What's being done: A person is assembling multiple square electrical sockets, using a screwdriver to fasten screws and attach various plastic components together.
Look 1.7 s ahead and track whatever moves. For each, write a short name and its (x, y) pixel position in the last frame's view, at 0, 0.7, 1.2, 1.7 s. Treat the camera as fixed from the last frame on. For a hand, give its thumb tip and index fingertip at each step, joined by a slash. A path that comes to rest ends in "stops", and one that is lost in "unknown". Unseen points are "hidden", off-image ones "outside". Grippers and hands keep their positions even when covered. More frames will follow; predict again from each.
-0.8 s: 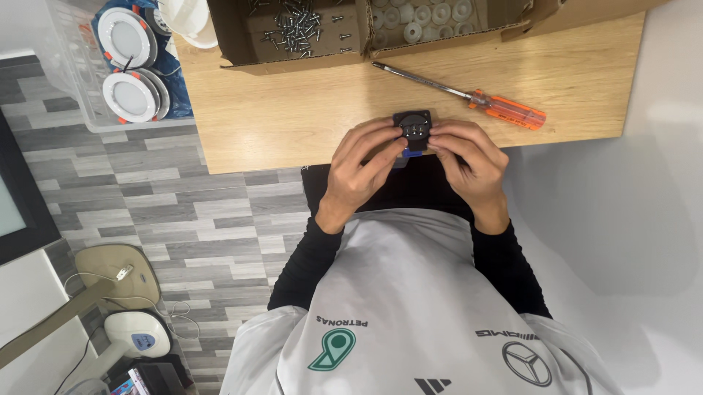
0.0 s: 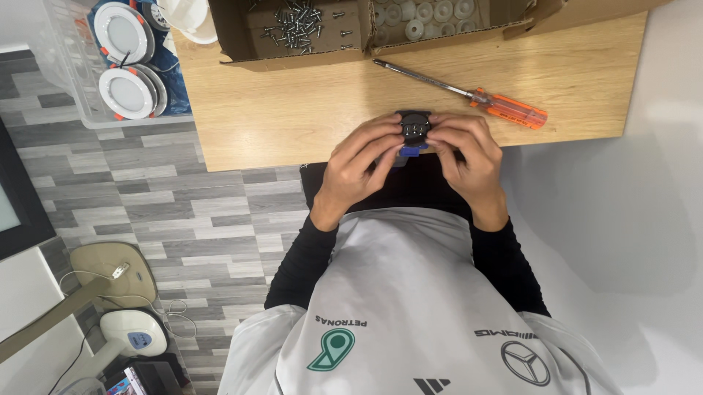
black square electrical socket: (414, 128) (417, 137) (413, 143) (410, 148)
left hand: (404, 142)/(408, 136) (402, 155)/(404, 154) (419, 182)/(398, 153) (407, 171)/(398, 145)
right hand: (428, 133)/(427, 130) (430, 146)/(427, 148) (432, 154)/(428, 153) (442, 149)/(436, 147)

